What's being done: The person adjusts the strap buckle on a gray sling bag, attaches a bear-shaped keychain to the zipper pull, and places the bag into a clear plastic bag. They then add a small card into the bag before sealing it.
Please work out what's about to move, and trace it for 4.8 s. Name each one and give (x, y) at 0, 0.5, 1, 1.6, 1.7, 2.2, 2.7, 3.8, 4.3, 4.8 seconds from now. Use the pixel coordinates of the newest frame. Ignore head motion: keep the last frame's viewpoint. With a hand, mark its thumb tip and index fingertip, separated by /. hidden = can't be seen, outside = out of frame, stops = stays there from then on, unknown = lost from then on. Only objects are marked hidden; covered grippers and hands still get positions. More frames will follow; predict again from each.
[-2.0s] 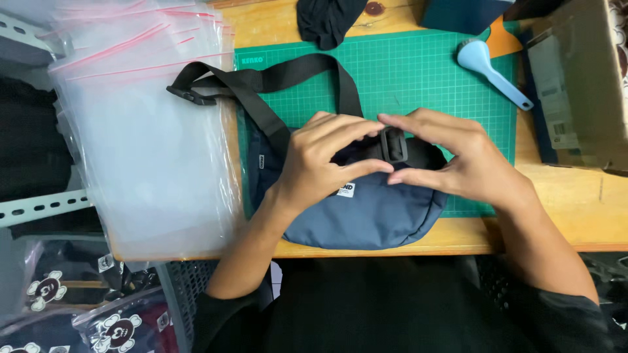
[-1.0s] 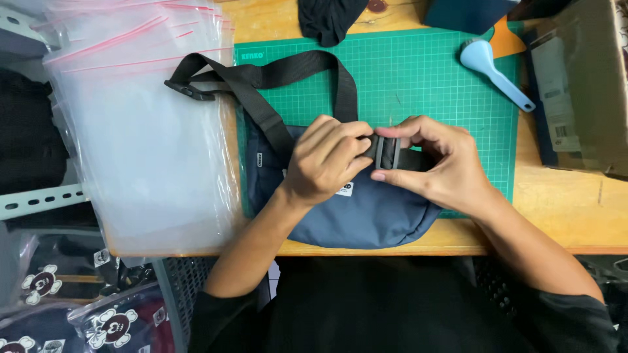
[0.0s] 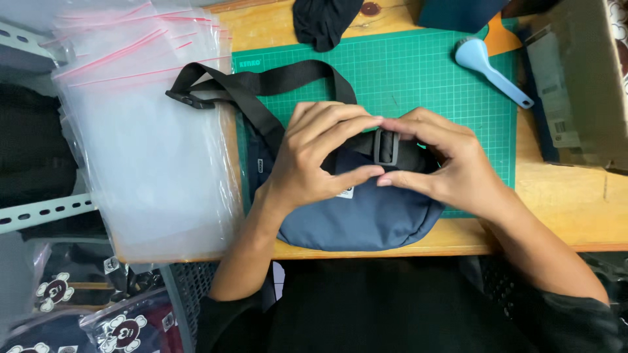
left hand: (384, 166)/(376, 121) (382, 165)/(393, 138) (393, 170)/(376, 149) (378, 151)/(375, 128) (380, 153)/(376, 133) (387, 169)/(375, 138) (394, 181)/(381, 146) (392, 173)/(376, 144) (358, 150)/(350, 144) (347, 140)/(346, 151)
right hand: (381, 186)/(381, 121) (405, 159)/(389, 126) (399, 138)/(425, 120) (391, 142)/(385, 130) (389, 147)/(393, 161) (389, 163)/(386, 155) (390, 157)/(391, 152) (401, 148)/(399, 146) (384, 184)/(379, 123) (377, 175)/(382, 133)

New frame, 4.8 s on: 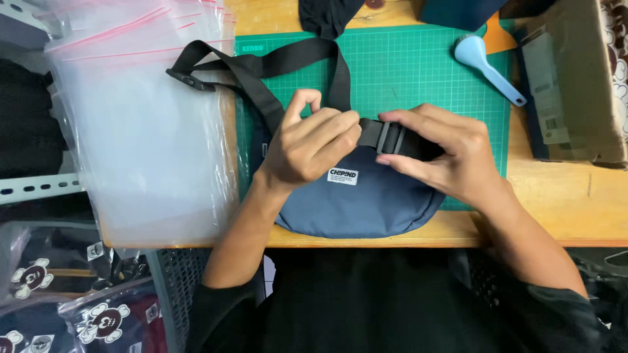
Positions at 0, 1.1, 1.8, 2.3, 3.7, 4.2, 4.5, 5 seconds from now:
gray sling bag with black strap: (349, 184) (347, 190) (389, 179) (380, 189) (389, 173) (342, 178) (309, 173) (311, 154)
left hand: (352, 121)/(350, 134) (380, 183)/(393, 134) (368, 157)/(376, 113) (379, 159)/(384, 79) (226, 113)/(235, 86) (165, 80)/(188, 98) (140, 78)/(155, 91) (47, 56)/(91, 55)
right hand: (378, 160)/(384, 118) (390, 148)/(391, 89) (407, 140)/(411, 134) (380, 168)/(376, 96) unknown

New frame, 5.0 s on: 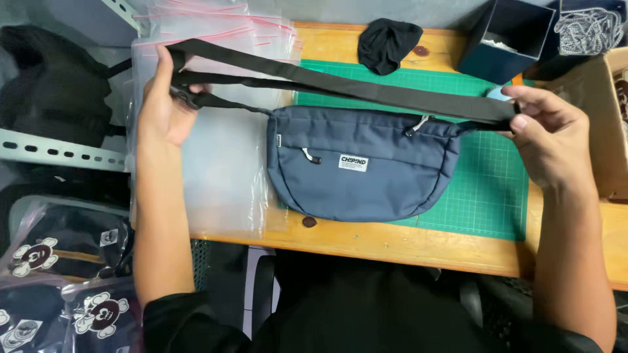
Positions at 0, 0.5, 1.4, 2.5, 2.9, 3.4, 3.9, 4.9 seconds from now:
gray sling bag with black strap: (361, 165) (371, 167) (381, 163) (370, 172) (371, 176) stops
left hand: (161, 48)/(188, 56) (201, 82)/(180, 53) (205, 77)/(183, 69) (210, 91)/(207, 83) (236, 113)/(239, 100) (244, 110)/(218, 103) (282, 106)/(299, 97) (352, 135)/(359, 117)
right hand: (512, 119)/(507, 92) (500, 138)/(506, 108) (525, 115)/(542, 111) (488, 131)/(486, 122) (477, 138)/(451, 108) (311, 107)/(302, 92) (325, 102)/(320, 91) (326, 75)/(295, 81)

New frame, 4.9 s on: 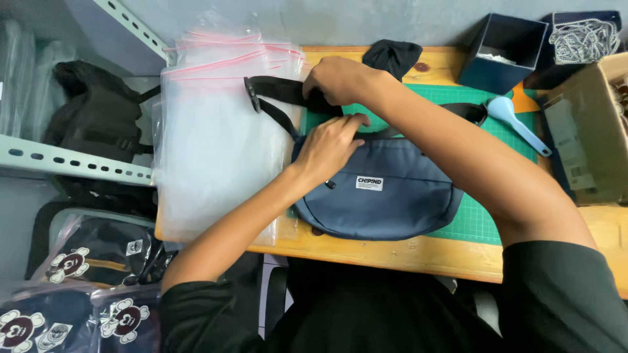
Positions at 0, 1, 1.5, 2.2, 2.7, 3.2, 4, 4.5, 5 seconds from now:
gray sling bag with black strap: (378, 186) (374, 186) (375, 184) (374, 183) (376, 184) (380, 184) (373, 194) (370, 174) (372, 193)
left hand: (360, 143)/(365, 125) (333, 123)/(334, 88) (323, 121)/(328, 114) (343, 123)/(354, 100) (354, 139)/(343, 137) (356, 137)/(350, 138) (353, 134)/(353, 129) (353, 113)/(352, 106) (369, 146)/(363, 137)
right hand: (334, 89)/(306, 95) (388, 136)/(386, 88) (400, 133)/(406, 118) (372, 119)/(364, 87) (377, 118)/(383, 100) (378, 133)/(388, 120) (374, 120)/(379, 165) (400, 152)/(403, 151) (376, 137)/(371, 148)

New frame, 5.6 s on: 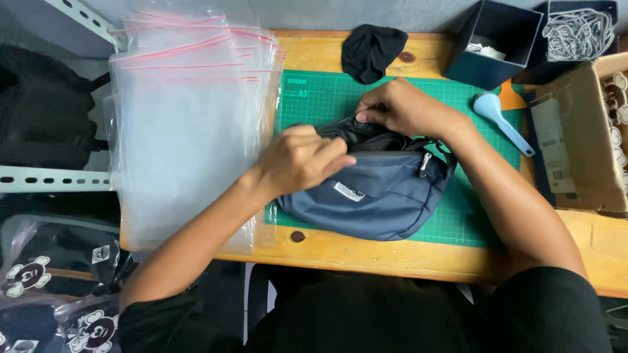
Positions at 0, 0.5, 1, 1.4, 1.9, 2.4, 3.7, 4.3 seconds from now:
gray sling bag with black strap: (361, 188) (355, 172) (356, 164) (354, 162) (356, 161) (365, 152) (358, 164) (354, 163)
left hand: (350, 162)/(335, 156) (344, 115)/(331, 112) (377, 174)/(384, 124) (370, 188)/(371, 144) (370, 175)/(345, 117) (362, 121)/(351, 88) (372, 173)/(367, 127) (409, 152)/(412, 125)
right hand: (360, 118)/(363, 122) (374, 151)/(385, 147) (376, 135)/(385, 131) (352, 155)/(354, 114) (355, 154)/(365, 106) (407, 116)/(412, 93) (359, 158)/(363, 114) (556, 68)/(550, 61)

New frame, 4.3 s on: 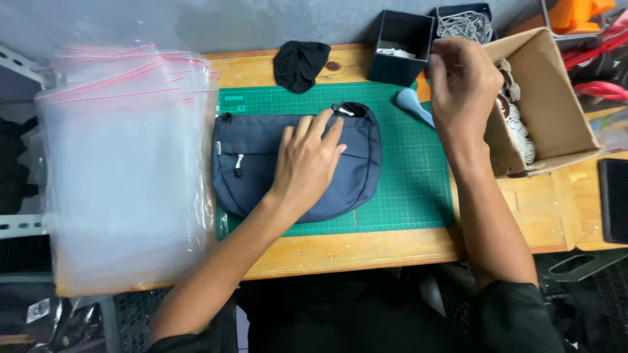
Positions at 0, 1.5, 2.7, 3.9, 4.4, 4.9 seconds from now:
small metal ball chain: hidden hidden outside (354, 120) (357, 119) (359, 116)
left hand: (343, 148)/(340, 122) (356, 135)/(354, 114) (355, 134)/(352, 115) (343, 127)/(349, 116) (348, 124)/(346, 121) (350, 120)/(353, 119)
right hand: (440, 56)/(433, 50) (420, 27)/(425, 38) outside (362, 120)/(361, 114) (368, 114)/(366, 111) (368, 118)/(365, 103)

